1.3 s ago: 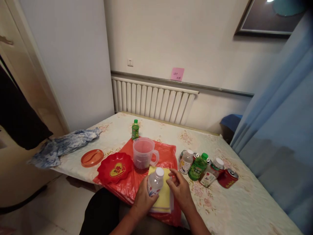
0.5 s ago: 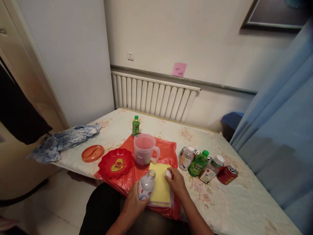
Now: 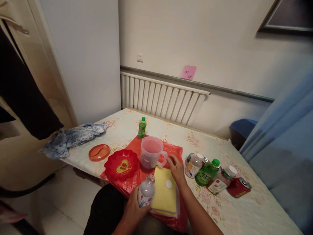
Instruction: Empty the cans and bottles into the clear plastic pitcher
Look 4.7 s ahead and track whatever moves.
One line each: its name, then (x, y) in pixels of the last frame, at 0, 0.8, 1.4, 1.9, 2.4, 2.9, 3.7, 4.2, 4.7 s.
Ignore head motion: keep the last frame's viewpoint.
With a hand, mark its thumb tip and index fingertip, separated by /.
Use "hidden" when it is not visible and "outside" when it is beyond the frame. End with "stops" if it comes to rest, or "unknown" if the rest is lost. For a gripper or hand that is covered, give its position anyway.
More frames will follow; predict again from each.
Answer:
clear plastic bottle with white label: (146, 191) (142, 193) (152, 196) (157, 199) (161, 202) (161, 203) stops
clear plastic pitcher: (152, 153) (159, 148) (188, 189) (202, 208) (204, 207) (202, 206) (201, 203) stops
left hand: (146, 205)/(142, 186) (143, 206)/(139, 186) (151, 212)/(148, 188) (153, 218)/(153, 190) (154, 219)/(155, 192) (155, 220)/(157, 193) stops
right hand: (167, 159)/(167, 157) (175, 139)/(178, 148) (202, 167)/(209, 179) (207, 184)/(206, 185) (206, 185)/(204, 184) (201, 184)/(202, 185) stops

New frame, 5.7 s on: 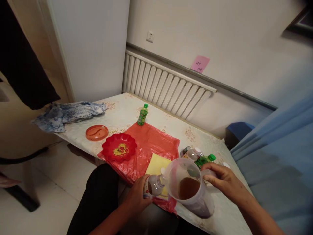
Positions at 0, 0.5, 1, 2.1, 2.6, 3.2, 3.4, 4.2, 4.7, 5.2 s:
clear plastic bottle with white label: (154, 186) (149, 183) (145, 182) (150, 187) (154, 192) (155, 193) (156, 190) (174, 194) (216, 195) (226, 187)
white bottle cap: (163, 171) (163, 171) (163, 171) (165, 170) (168, 183) (166, 183) (163, 179) (182, 178) (231, 189) (237, 182)
clear plastic pitcher: (190, 187) (172, 150) (151, 138) stops
left hand: (149, 199)/(151, 176) (146, 195)/(148, 174) (143, 194)/(145, 174) (146, 204)/(149, 179) (149, 206)/(154, 182) (149, 209)/(154, 183) (150, 207)/(156, 182) (168, 205)/(167, 179) (158, 189)/(157, 178) (155, 186)/(154, 177)
right hand: (202, 174)/(202, 175) (192, 141)/(194, 147) (166, 136)/(165, 140) (165, 173)/(164, 167) (168, 190)/(162, 181) (167, 193)/(161, 178) (167, 195)/(165, 173) (174, 202)/(174, 186) (217, 197)/(219, 194) (223, 187)/(228, 186)

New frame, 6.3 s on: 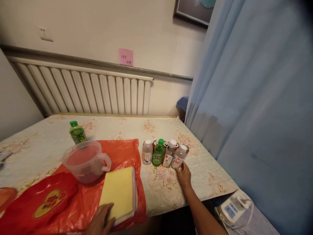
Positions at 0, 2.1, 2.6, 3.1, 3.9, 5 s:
clear plastic bottle with white label: (179, 157) hidden hidden (115, 165) stops
white bottle cap: (184, 148) hidden hidden hidden (156, 155) (156, 155)
green plastic bottle: (78, 134) (78, 134) (86, 132) (119, 161) (104, 200) (105, 214)
green bottle cap: (74, 123) (74, 123) (90, 122) (120, 143) (109, 164) (106, 187)
right hand: (177, 167)/(180, 161) (72, 133)/(61, 128) (84, 124)/(82, 124) (116, 145)/(115, 145) (107, 165)/(110, 165) (95, 164)/(98, 164)

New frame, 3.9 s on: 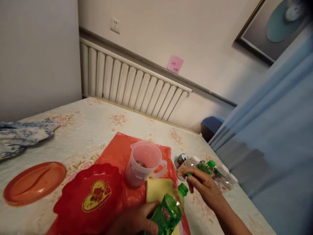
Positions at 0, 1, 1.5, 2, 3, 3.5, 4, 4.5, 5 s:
clear plastic pitcher: (143, 164) (143, 164) (141, 158) (175, 142) (193, 180) (193, 179) (194, 177) stops
green plastic bottle: (168, 213) (160, 229) (159, 222) (151, 204) (151, 180) stops
green bottle cap: (189, 176) (162, 196) stops
left hand: outside/(170, 214) outside/(161, 230) outside/(160, 219) (147, 226)/(157, 191) (145, 196)/(151, 172) stops
right hand: (187, 176)/(182, 175) (166, 169)/(161, 167) (161, 150)/(164, 161) (200, 128)/(207, 143) (206, 155)/(218, 167) (202, 155)/(215, 165) (200, 153)/(213, 162) (198, 152)/(212, 161) (196, 151)/(211, 158)

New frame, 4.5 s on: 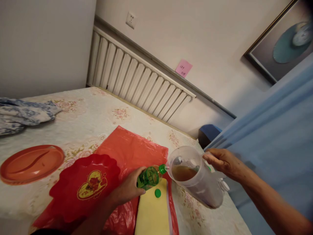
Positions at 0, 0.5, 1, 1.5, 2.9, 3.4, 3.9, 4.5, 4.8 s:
clear plastic pitcher: (195, 177) (196, 176) (196, 176) (196, 176) (196, 176) (196, 176) (191, 181) (170, 154) (152, 150)
green plastic bottle: (149, 178) (149, 178) (149, 178) (149, 178) (149, 178) (149, 179) (148, 179) (148, 190) (149, 195)
left hand: (142, 192)/(149, 169) (143, 191)/(150, 170) (142, 191)/(150, 169) (142, 192)/(150, 170) (142, 193)/(150, 172) (142, 192)/(149, 171) (142, 194)/(149, 171) (141, 209)/(151, 180) (140, 219)/(152, 185)
right hand: (202, 154)/(214, 165) (200, 153)/(213, 162) (200, 153)/(211, 162) (199, 152)/(209, 162) (199, 152)/(209, 161) (199, 153)/(209, 161) (202, 157)/(213, 168) (190, 144)/(192, 153) (172, 145)/(173, 153)

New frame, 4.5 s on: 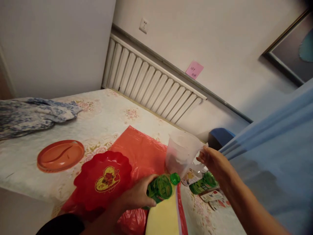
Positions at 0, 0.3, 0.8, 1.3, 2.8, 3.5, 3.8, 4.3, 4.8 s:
clear plastic pitcher: (182, 155) (164, 150) (152, 154) stops
green plastic bottle: (160, 189) (161, 194) (162, 196) (159, 190) (160, 192) (161, 191) (164, 191) (190, 207) (249, 234)
green bottle cap: hidden hidden hidden hidden (179, 178) (180, 179) (180, 179) (209, 193) (270, 225)
left hand: (154, 206)/(163, 180) (153, 215)/(163, 185) (154, 215)/(164, 186) (153, 207)/(163, 179) (155, 207)/(165, 181) (156, 208)/(165, 180) (157, 207)/(166, 178) (180, 225)/(180, 192) (175, 200)/(172, 198)
right hand: (203, 147)/(205, 156) (185, 147)/(185, 154) (173, 155)/(169, 160) (167, 197)/(167, 191) (177, 181)/(175, 177) (174, 193)/(173, 176) (163, 204)/(165, 187) (196, 220)/(196, 201) outside/(251, 226)

